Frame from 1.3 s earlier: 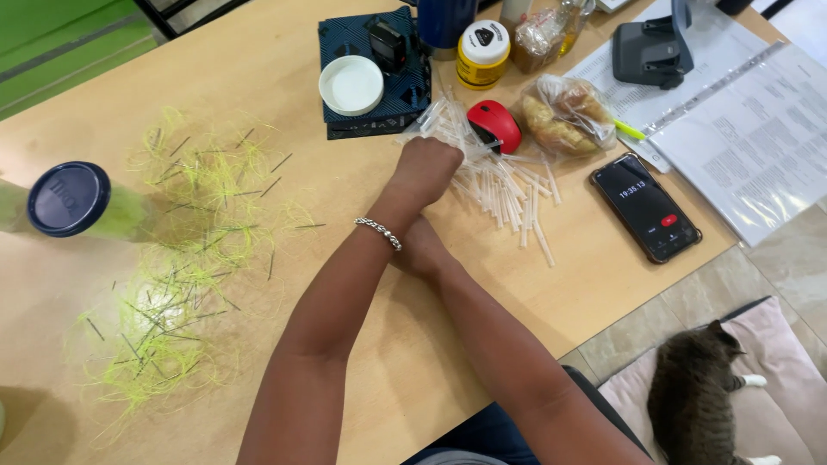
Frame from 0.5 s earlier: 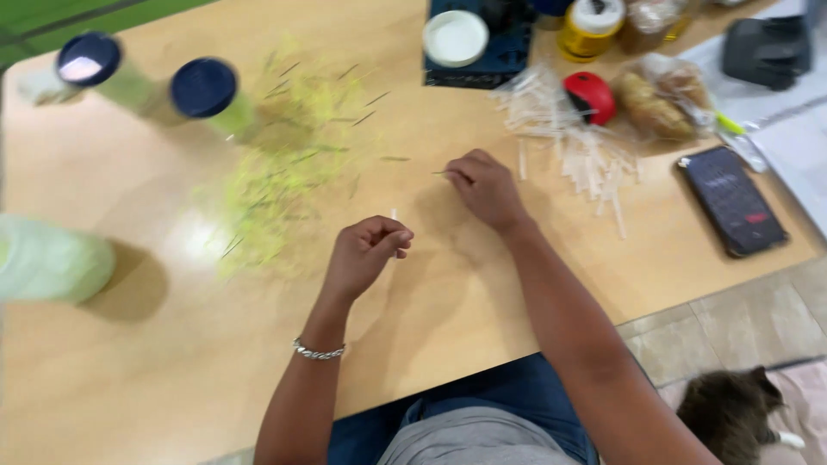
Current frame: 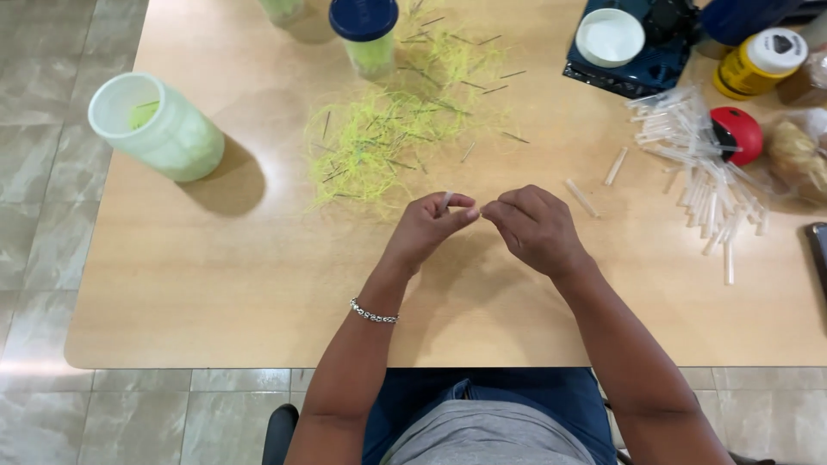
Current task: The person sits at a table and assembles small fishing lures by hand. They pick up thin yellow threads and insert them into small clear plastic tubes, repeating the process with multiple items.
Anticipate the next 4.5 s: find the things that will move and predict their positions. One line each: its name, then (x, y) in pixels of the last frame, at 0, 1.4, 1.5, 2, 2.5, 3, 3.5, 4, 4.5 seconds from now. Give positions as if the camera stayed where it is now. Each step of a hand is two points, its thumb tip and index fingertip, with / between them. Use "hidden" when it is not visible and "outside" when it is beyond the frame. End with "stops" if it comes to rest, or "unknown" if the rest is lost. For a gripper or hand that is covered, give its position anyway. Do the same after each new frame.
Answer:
clear plastic tube: (445, 203) (474, 210) (475, 210) (476, 217) (475, 221) (477, 223) (477, 221) (479, 219) (471, 219)
left hand: (477, 215)/(471, 205) (466, 215)/(478, 202) (467, 216)/(478, 206) (468, 221)/(481, 207) (475, 225)/(477, 222) (479, 227)/(480, 223) (477, 226)/(480, 218) (478, 222)/(482, 219) (473, 222)/(471, 226)

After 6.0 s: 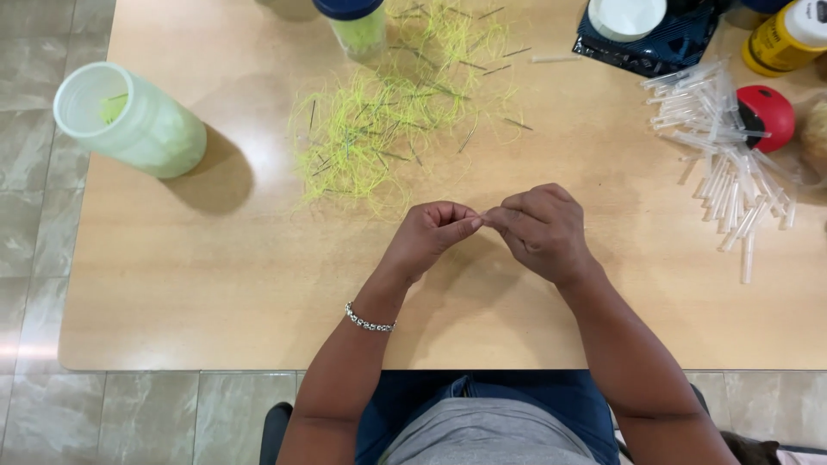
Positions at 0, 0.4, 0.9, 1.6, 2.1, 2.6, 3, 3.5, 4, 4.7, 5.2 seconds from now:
right hand: (487, 214)/(490, 216) (491, 210)/(495, 209) (492, 210)/(499, 212) (486, 211)/(495, 213) (482, 215)/(492, 216) (482, 215)/(491, 217) (481, 215)/(491, 217) (488, 215)/(485, 215) (480, 231)/(476, 216) (486, 233)/(486, 222) (487, 222)/(486, 226)

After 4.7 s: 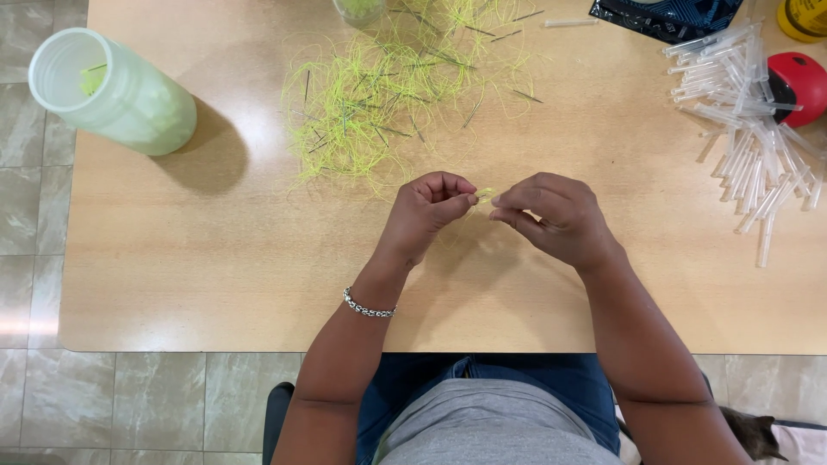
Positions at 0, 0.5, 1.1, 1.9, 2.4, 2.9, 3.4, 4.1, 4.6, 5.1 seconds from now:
clear plastic tube: (474, 198) (482, 201) (484, 205) (480, 210) stops
yellow thread with dark pin: (485, 196) (492, 195) (493, 198) (482, 210) (490, 217) stops
left hand: (475, 201)/(473, 190) (480, 203)/(481, 195) (486, 212)/(483, 198) (484, 223)/(479, 199) (486, 226)/(481, 202) (484, 224)/(484, 196) (481, 219)/(487, 203) (484, 213)/(485, 209) stops
right hand: (493, 211)/(493, 199) (494, 200)/(494, 203) (495, 207)/(490, 207) (484, 223)/(483, 213) (488, 223)/(487, 216) (486, 231)/(487, 211) (492, 217)/(490, 215) (495, 216)/(490, 204) (494, 220)/(490, 208) (497, 217)/(490, 212)

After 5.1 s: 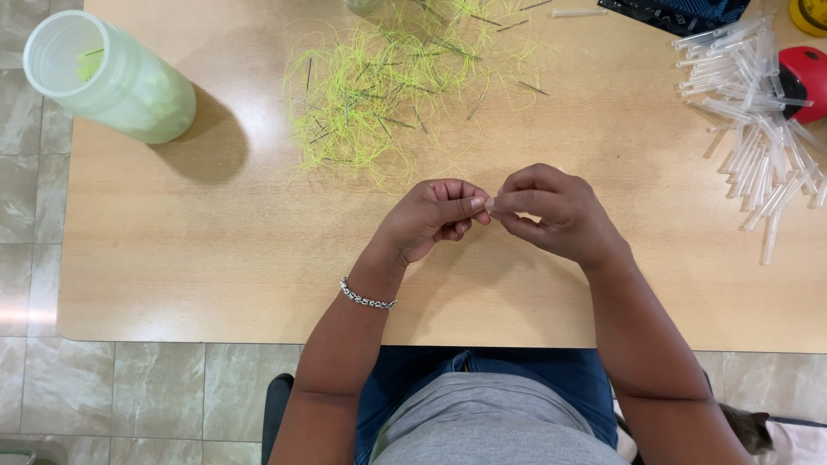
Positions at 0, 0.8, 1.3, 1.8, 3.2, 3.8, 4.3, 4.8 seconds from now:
clear plastic tube: (488, 204) (485, 199) (489, 200) (494, 212) (494, 206) (489, 188) (447, 160) (116, 49)
yellow thread with dark pin: (492, 205) (494, 194) (497, 193) (499, 207) (496, 206) (493, 184) (451, 159) (122, 47)
left hand: (485, 202)/(487, 202) (480, 194)/(486, 197) (484, 196)/(489, 197) (490, 210)/(494, 205) (492, 206)/(495, 204) (483, 192)/(494, 179) (446, 168)/(463, 150) (102, 51)/(119, 77)
right hand: (501, 209)/(494, 204) (509, 196)/(505, 204) (505, 195)/(503, 202) (501, 212)/(506, 216) (494, 209)/(498, 205) (494, 185)/(501, 181) (528, 166)/(524, 153) (512, 163)/(500, 156)

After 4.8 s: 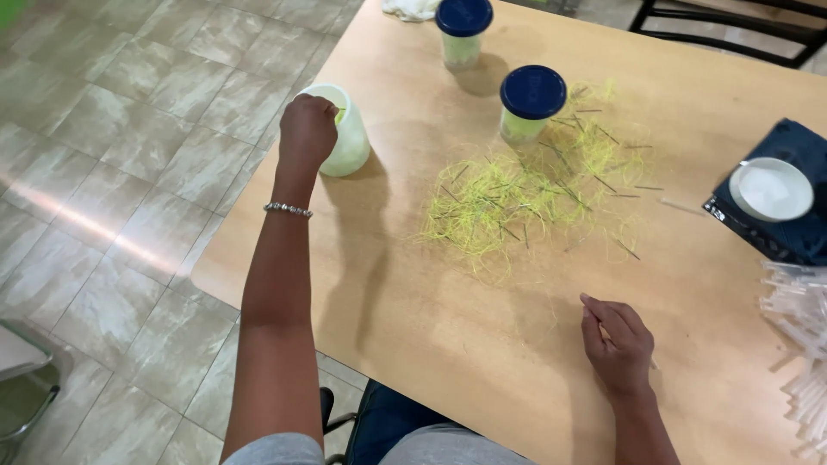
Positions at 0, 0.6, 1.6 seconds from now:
left hand: (327, 109)/(327, 128) (530, 241)/(531, 193) (468, 183)/(463, 168)
right hand: (594, 307)/(587, 298) (526, 200)/(539, 183) unknown

